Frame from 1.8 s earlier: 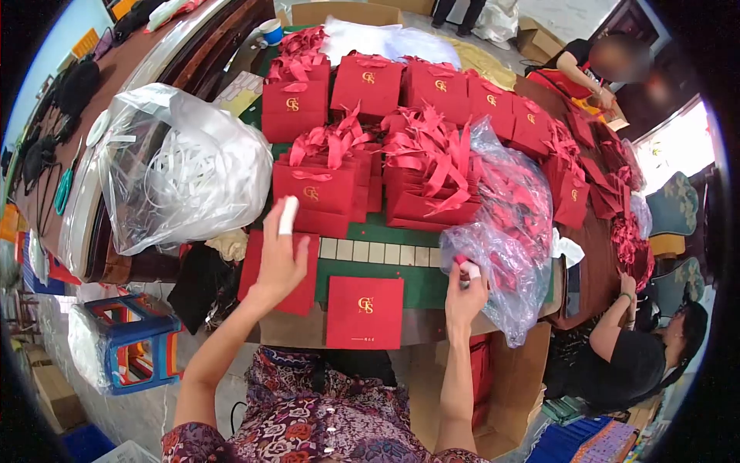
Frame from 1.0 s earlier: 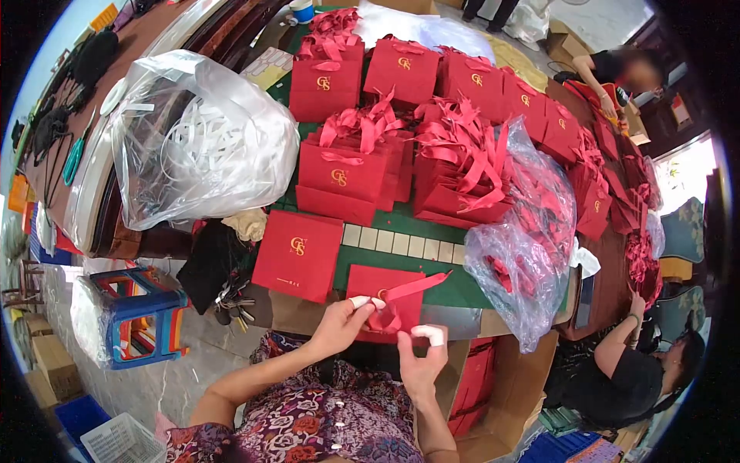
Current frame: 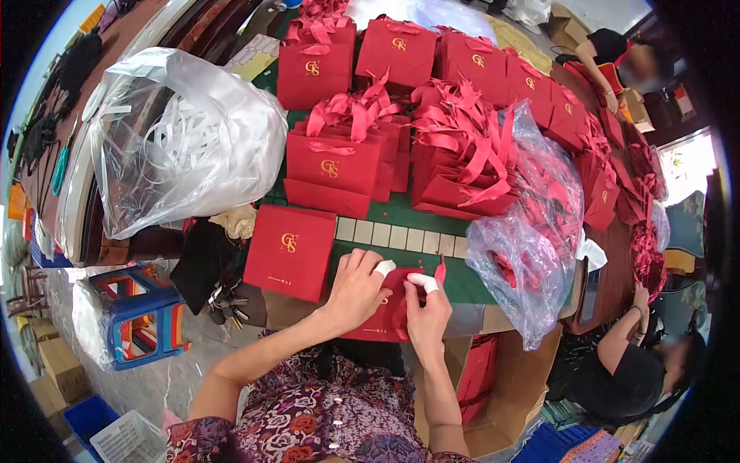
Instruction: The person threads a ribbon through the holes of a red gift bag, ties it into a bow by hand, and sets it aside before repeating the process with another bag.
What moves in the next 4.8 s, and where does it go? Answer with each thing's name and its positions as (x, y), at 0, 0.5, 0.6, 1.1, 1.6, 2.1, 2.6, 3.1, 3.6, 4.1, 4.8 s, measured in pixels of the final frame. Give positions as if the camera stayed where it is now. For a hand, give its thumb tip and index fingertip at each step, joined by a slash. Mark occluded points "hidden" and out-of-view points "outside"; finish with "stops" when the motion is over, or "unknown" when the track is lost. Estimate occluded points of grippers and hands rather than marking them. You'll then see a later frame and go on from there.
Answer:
red gift bag with gold logo: (385, 306) (380, 310) (380, 310) (370, 314) (369, 319) (372, 325) (374, 328) (374, 318) (369, 318) (369, 320) (378, 319)
red ribbon: (432, 284) (436, 284) (436, 283) (436, 289) (437, 288) (398, 340) (400, 325) (421, 310) (391, 281) (393, 281) (403, 279)
left hand: (387, 294)/(389, 267) (383, 296)/(389, 278) (379, 294)/(386, 277) (371, 295)/(377, 283) (378, 302)/(378, 289) (381, 319)/(389, 315) (384, 313)/(385, 304) (382, 294)/(379, 276) (343, 299)/(347, 281) (344, 300)/(346, 289) (358, 307)/(363, 295)
right hand: (410, 283)/(414, 278) (400, 286)/(408, 283) (396, 287)/(405, 284) (388, 293)/(392, 289) (394, 298)/(396, 292) (398, 309)/(394, 299) (404, 265)/(406, 262) (446, 277)/(453, 281) (373, 306)/(377, 298) (363, 305)/(369, 303) (368, 302)/(376, 300)

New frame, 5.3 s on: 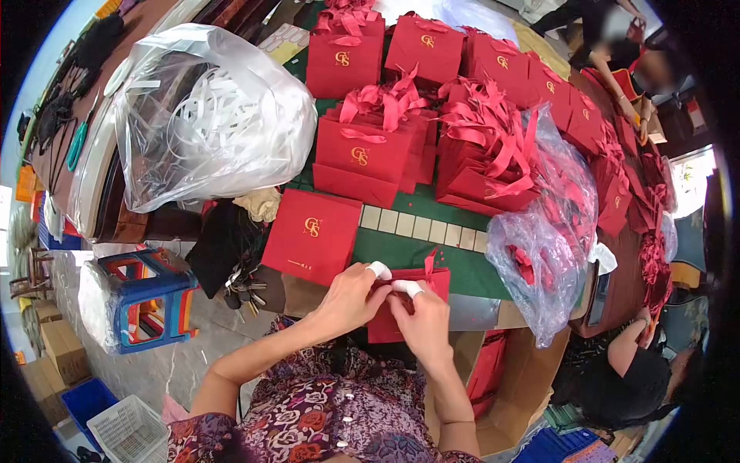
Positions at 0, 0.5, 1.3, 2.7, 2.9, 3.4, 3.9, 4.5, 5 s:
red gift bag with gold logo: (402, 307) (402, 311) (400, 310) (410, 303) (407, 321) (384, 311) (410, 308) (400, 291) (401, 297)
red ribbon: (429, 269) (403, 314) (406, 304) (416, 296) (437, 247) (410, 241) (412, 238) (401, 222) (405, 225)
left hand: (386, 289)/(385, 276) (389, 299)/(393, 291) (387, 254)/(379, 245) (404, 314)/(391, 253) (390, 328)/(382, 274) (374, 324)/(360, 271) (403, 350)/(409, 297) (382, 324)/(397, 292) (414, 307)/(430, 289)
right hand: (396, 294)/(400, 286) (399, 284)/(397, 282) (439, 244)/(447, 251) (447, 253)/(440, 252) (452, 233)/(445, 232) (405, 277)/(413, 261) (439, 273)/(429, 260) (509, 250)/(516, 246) (482, 300)/(486, 292)

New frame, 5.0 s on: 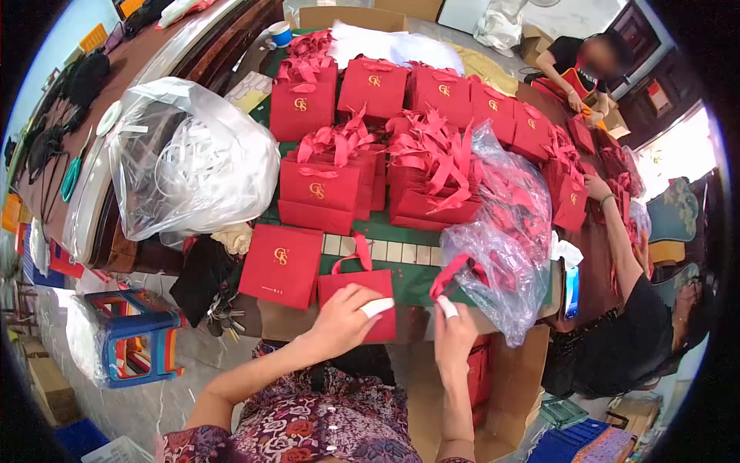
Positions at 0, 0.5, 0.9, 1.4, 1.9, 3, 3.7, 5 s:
red gift bag with gold logo: (357, 304) (357, 303) (357, 303) (357, 303) (357, 303) (356, 306) (362, 307) (353, 336)
red ribbon: (361, 248) (361, 248) (361, 248) (361, 248) (361, 248) (360, 246) (360, 244) (337, 274)
red ribbon: (446, 278) (444, 279) (438, 279) (402, 271) (395, 280) (376, 313) (374, 311) (390, 347)
red ribbon: hidden hidden hidden (443, 297) (452, 279) (437, 290) stops
left hand: (376, 318)/(387, 299) (406, 317)/(416, 299) (402, 317)/(408, 305) (340, 285)/(341, 278) (351, 315)/(351, 310) (360, 294)/(361, 268) (361, 288)/(366, 276) (366, 317)/(366, 312)
right hand: (441, 307)/(444, 298) (428, 317)/(436, 310) (412, 321)/(422, 309) (443, 313)/(454, 304) (416, 312)/(420, 304) (380, 287)/(383, 279) (375, 286)/(381, 284) (379, 303)/(379, 299)

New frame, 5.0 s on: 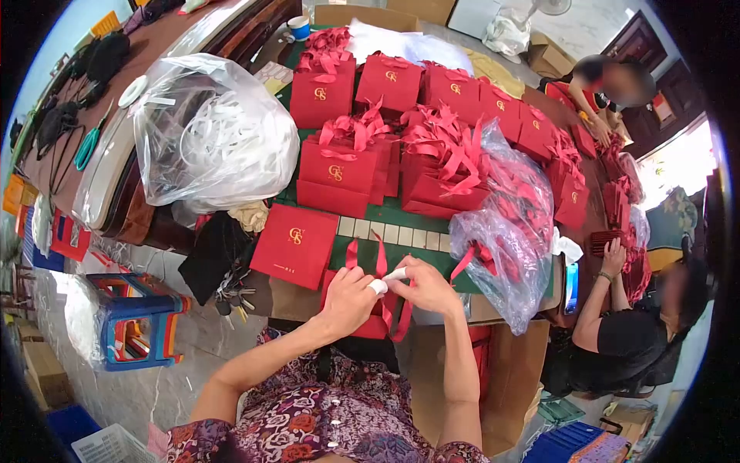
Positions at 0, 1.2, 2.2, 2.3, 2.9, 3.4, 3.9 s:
red ribbon: (353, 251) (381, 241) (379, 242) (379, 242) (384, 241) (382, 239) (393, 246)
red ribbon: (400, 326) (398, 308) (350, 267) (350, 267) (348, 262) (347, 260) (368, 308)
left hand: (379, 296)/(379, 290) (373, 277)/(370, 264) (342, 284)/(344, 275) (343, 282)/(346, 275) (349, 286)/(349, 275) (355, 289)/(350, 274) (357, 295)/(354, 281)
right hand: (391, 282)/(391, 279) (419, 260)/(427, 260) (358, 287)/(361, 284) (357, 288)/(361, 284) (358, 292)/(363, 282) (368, 291)/(373, 283) (364, 281)/(364, 283)

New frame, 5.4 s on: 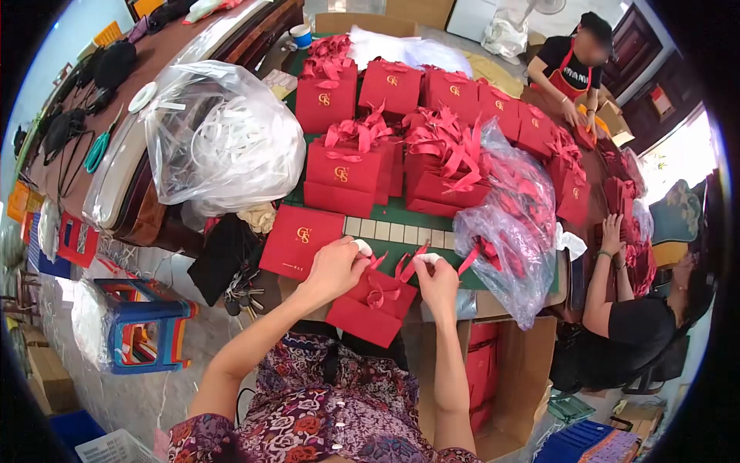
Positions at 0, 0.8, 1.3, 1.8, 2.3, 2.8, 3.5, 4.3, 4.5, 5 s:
red gift bag with gold logo: (372, 306) (370, 305) (370, 307) (380, 293) (372, 313) (352, 165) (343, 178) (340, 186) stops
red ribbon: (382, 292) (378, 295) (374, 298) (395, 280) (408, 253) (343, 113) hidden hidden hidden hidden
beige tissue: (258, 216) (258, 216) (258, 216) (258, 216) (258, 216) (258, 216) (258, 216) (277, 234) (279, 318) hidden
left hand: (366, 262)/(364, 254) (384, 263)/(379, 257) (382, 265)/(377, 260) (373, 266)/(359, 245) (358, 309)/(348, 285) (326, 163)/(316, 149) (324, 219)/(321, 184) (245, 262)/(237, 230) (247, 361)/(254, 260) unknown
right hand: (417, 257)/(420, 258) (393, 261)/(392, 254) (391, 261)/(388, 254) (411, 251)/(405, 253) (421, 233)/(415, 233) (400, 263)/(399, 254) (345, 222)/(346, 205) (288, 244)/(288, 240) (294, 351)/(294, 342) unknown

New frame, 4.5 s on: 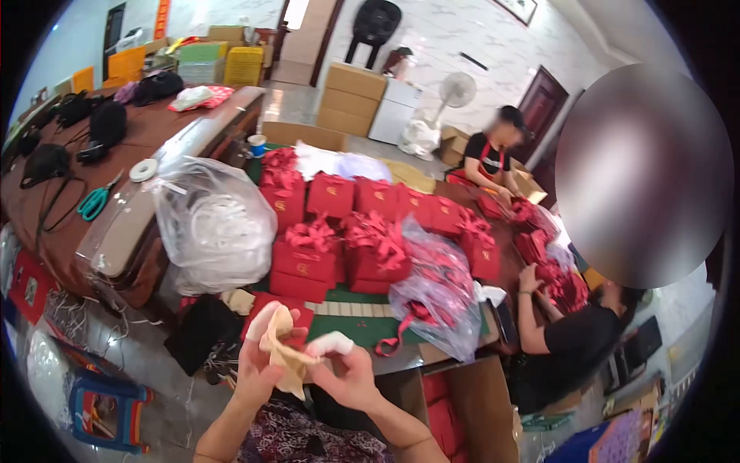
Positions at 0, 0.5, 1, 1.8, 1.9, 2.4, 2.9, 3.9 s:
red gift bag with gold logo: (277, 322) (277, 322) (277, 322) (276, 325) (271, 326) (281, 338) (283, 345) (304, 348)
beige tissue: (287, 351) hidden hidden hidden hidden (234, 298) (246, 293) (245, 299)
left hand: (282, 365)/(272, 304) outside (477, 449)/(492, 461) outside/(420, 433) outside/(408, 423) (230, 306)/(235, 297) (242, 303)/(241, 282) (290, 351)/(275, 333)
right hand: (307, 365)/(308, 355) outside (444, 457)/(443, 454) (289, 316)/(301, 295) (279, 322)/(290, 296) (288, 335)/(298, 310) (286, 332)/(297, 309) (371, 352)/(374, 347)

